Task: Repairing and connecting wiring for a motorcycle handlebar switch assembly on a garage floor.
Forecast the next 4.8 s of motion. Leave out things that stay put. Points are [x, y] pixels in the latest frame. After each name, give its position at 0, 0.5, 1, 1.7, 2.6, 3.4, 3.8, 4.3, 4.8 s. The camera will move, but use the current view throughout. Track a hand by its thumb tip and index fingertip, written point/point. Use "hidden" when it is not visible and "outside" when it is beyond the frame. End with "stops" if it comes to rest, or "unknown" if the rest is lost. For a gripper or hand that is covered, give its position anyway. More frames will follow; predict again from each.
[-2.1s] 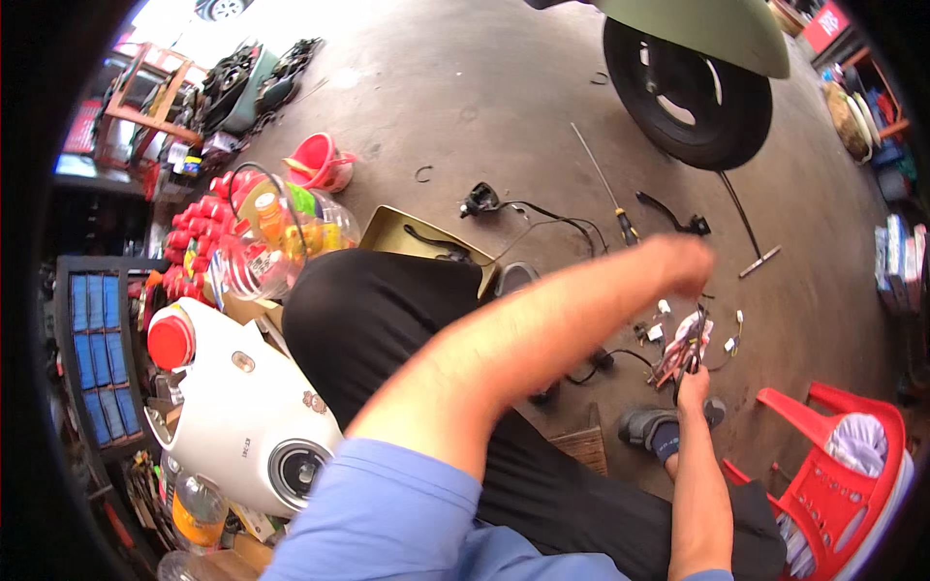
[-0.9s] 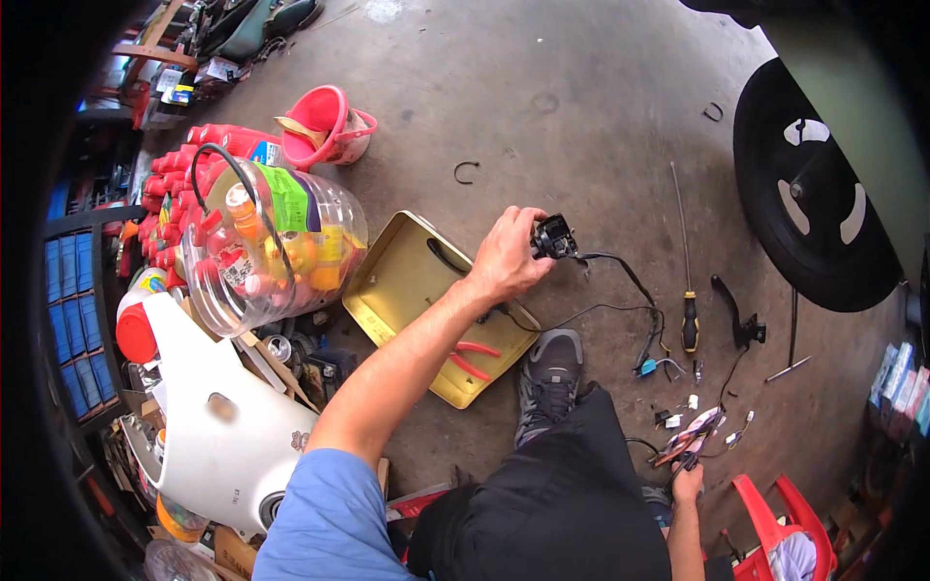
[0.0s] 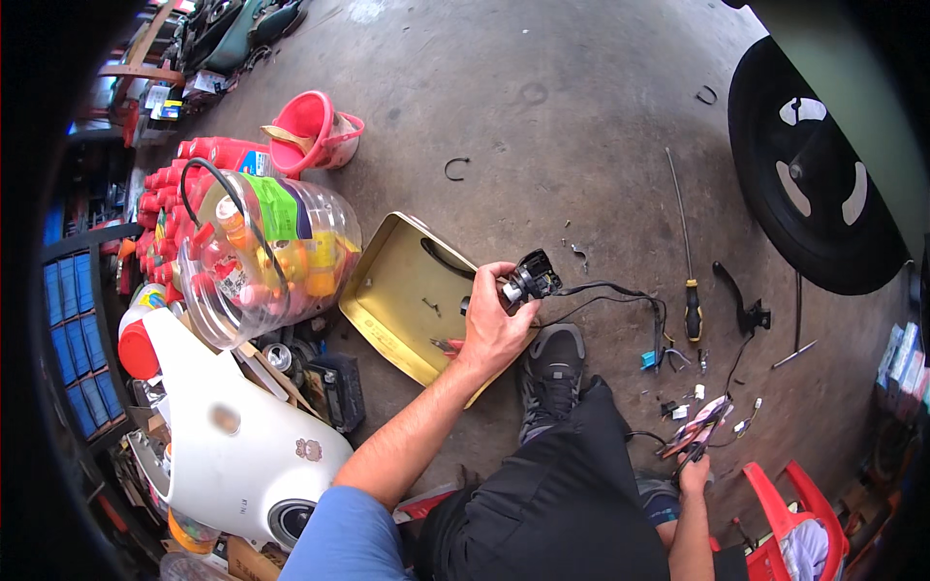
black switch housing with cable: [532, 277] [524, 285] [519, 305] [541, 312] [667, 360] [686, 369] [617, 349] [602, 353] [605, 352]
left hand: [532, 302]/[509, 269] [530, 309]/[503, 277] [531, 326]/[502, 287] [557, 334]/[528, 291] [612, 370]/[614, 349] [618, 374]/[622, 355] [611, 372]/[605, 312] [597, 374]/[594, 328] [603, 373]/[601, 328]
right hand: [681, 457]/[691, 454] [680, 456]/[691, 455] [682, 455]/[694, 451] [690, 416]/[693, 413] [675, 317]/[657, 331] [688, 328]/[672, 345] [635, 315]/[628, 331] [626, 328]/[617, 337] [631, 325]/[623, 335]

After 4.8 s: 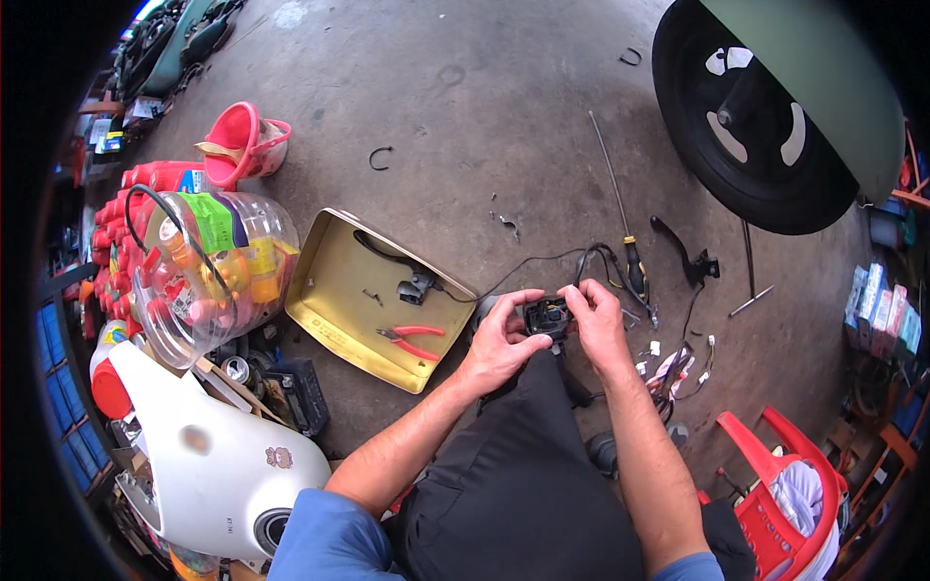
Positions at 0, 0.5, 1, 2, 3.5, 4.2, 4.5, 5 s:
black switch housing with cable: [546, 318] [545, 316] [544, 316] [520, 266] [505, 235] stops
black throttle grip with wired switch: [577, 391] [577, 391] [577, 391] [577, 391] [597, 333] [592, 332] stops
left hand: [547, 339]/[539, 295] [544, 336]/[537, 291] [544, 336]/[535, 290] [522, 285]/[509, 241] [509, 253]/[496, 216] stops
right hand: [570, 288]/[563, 299] [568, 287]/[566, 298] [569, 288]/[562, 297] [591, 326]/[590, 318] [599, 342]/[583, 322] stops

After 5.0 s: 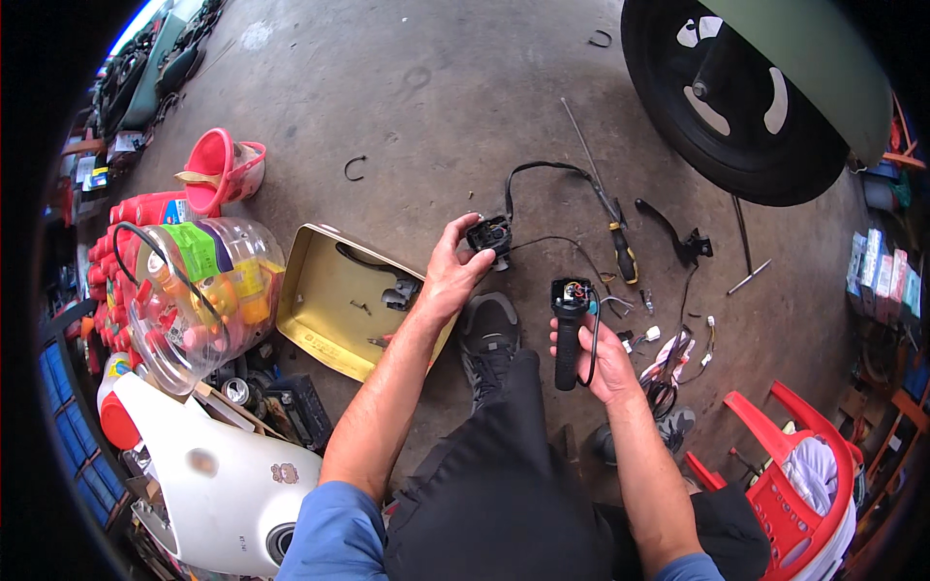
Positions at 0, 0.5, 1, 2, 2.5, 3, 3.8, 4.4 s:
black throttle grip with wired switch: [570, 326] [568, 325] [570, 326] [605, 329] [591, 324] [557, 303] [545, 299] [538, 297]

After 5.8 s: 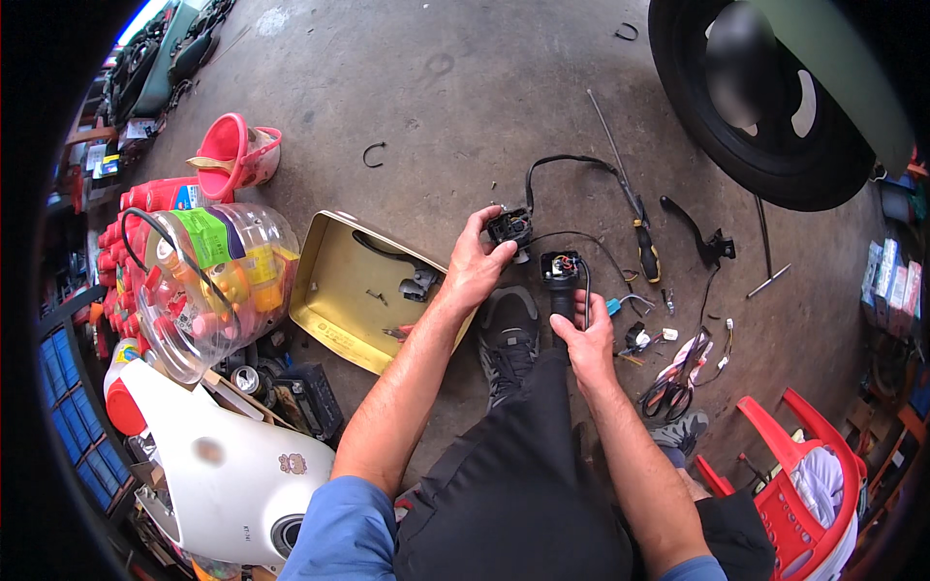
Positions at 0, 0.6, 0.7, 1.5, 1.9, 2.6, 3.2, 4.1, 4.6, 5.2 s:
black throttle grip with wired switch: [562, 295] [560, 295] [560, 295] [560, 295] [562, 295] [562, 294] [562, 296] [576, 315] [592, 327] [595, 335]
left hand: [513, 247]/[500, 212] [513, 246]/[502, 210] [513, 245]/[502, 210] [513, 245]/[499, 212] [514, 245]/[501, 210] [513, 245]/[500, 211] [513, 244]/[499, 210] [513, 255]/[505, 216] [598, 339]/[595, 303] [597, 342]/[602, 318]
right hand: [552, 319]/[573, 295] [552, 321]/[573, 295] [552, 321]/[573, 296] [551, 320]/[573, 295] [552, 319]/[574, 295] [553, 319]/[576, 294] [554, 323]/[577, 298] [570, 338]/[588, 315] [584, 357]/[609, 334] [587, 370]/[610, 345]

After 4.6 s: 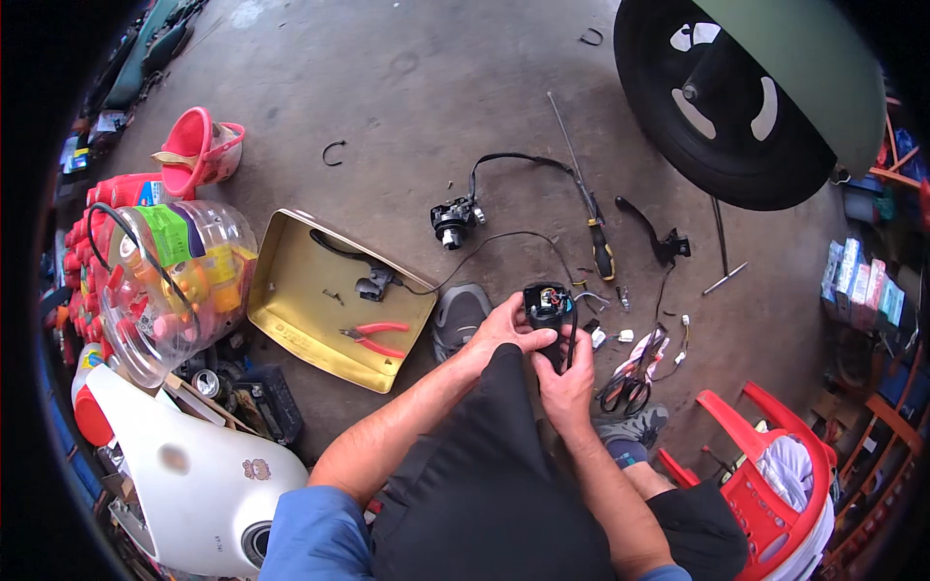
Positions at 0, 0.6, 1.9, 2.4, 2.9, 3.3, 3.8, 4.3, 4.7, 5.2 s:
black throttle grip with wired switch: [548, 324] [551, 332] [553, 343] stops
left hand: [554, 336]/[551, 300] [554, 338]/[558, 315] [561, 363]/[548, 321] stops
right hand: [541, 354]/[565, 330] [544, 367]/[567, 341] [582, 331]/[571, 318] stops

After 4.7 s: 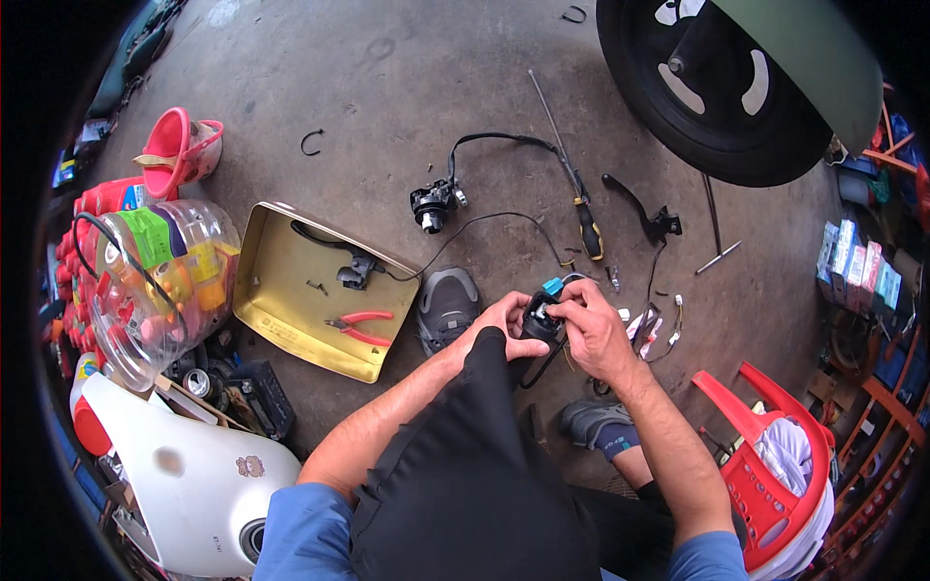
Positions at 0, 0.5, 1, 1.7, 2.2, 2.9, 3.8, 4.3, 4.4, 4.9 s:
right hand: [573, 318]/[557, 311] [572, 315]/[557, 306] [580, 311]/[575, 295] [575, 307]/[571, 294] [565, 312]/[564, 293] [560, 310]/[562, 290] [564, 305]/[563, 288] [566, 312]/[553, 295] stops

